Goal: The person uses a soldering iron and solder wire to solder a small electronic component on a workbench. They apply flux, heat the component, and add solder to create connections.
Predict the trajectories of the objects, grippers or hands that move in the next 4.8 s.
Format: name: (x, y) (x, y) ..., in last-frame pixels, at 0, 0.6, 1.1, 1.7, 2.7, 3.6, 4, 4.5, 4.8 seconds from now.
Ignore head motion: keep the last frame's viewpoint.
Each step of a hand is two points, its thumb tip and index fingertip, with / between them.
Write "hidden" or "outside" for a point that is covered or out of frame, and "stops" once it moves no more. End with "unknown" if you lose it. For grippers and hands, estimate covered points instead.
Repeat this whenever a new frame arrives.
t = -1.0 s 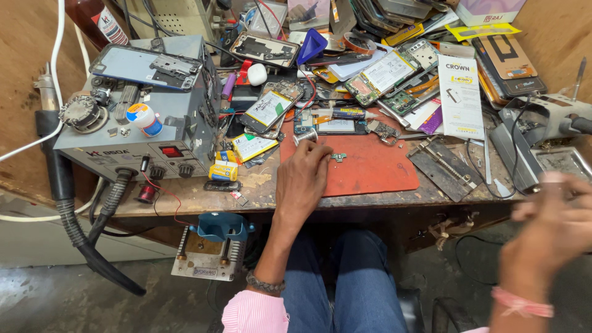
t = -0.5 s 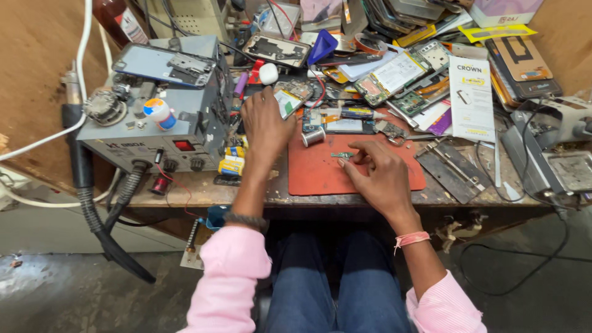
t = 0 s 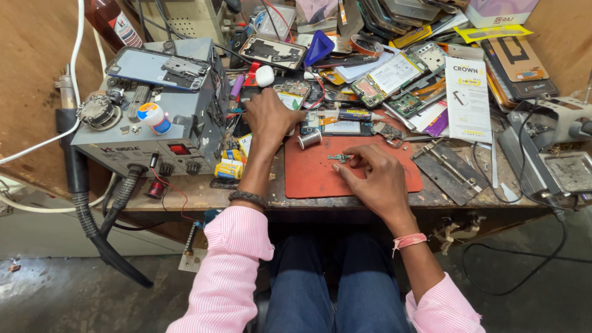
opened phone with white battery and green sticker: (290, 96) (274, 50) (336, 55) (388, 58) (373, 69) stops
left hand: (300, 118)/(274, 102) (275, 70)/(252, 78) (336, 75)/(317, 71) (395, 86)/(369, 38) (263, 113)/(262, 110) (270, 110)/(271, 105) (273, 116)/(277, 114) (276, 116)/(278, 114) (270, 108)/(266, 103)
right hand: (337, 166)/(346, 153) (337, 166)/(347, 155) (337, 164)/(347, 154) (340, 160)/(347, 153) (351, 151)/(354, 149) (341, 161)/(346, 152) (345, 162)/(347, 154) (357, 164)/(351, 154) (343, 168)/(344, 153)

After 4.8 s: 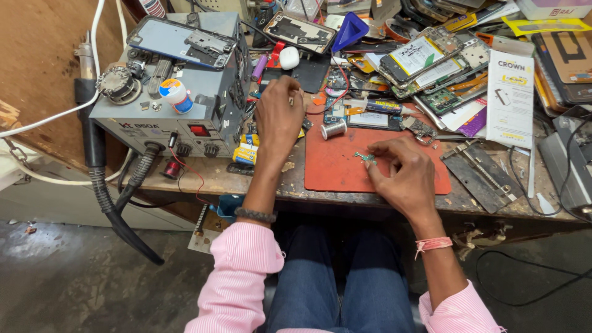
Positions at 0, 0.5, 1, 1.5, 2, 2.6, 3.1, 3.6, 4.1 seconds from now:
small green circuit board: (365, 157) (374, 155) (372, 152) (372, 158) (378, 153) stops
left hand: (298, 92)/(294, 87) (357, 136)/(358, 124) (369, 155)/(369, 143) (362, 154)/(368, 144) (370, 156)/(374, 144) (379, 160)/(372, 154) (377, 157)/(374, 148) stops
right hand: (371, 163)/(374, 148) (379, 156)/(386, 142) (381, 156)/(382, 145) (380, 164)/(381, 149) (387, 151)/(389, 148) (384, 159)/(384, 152) stops

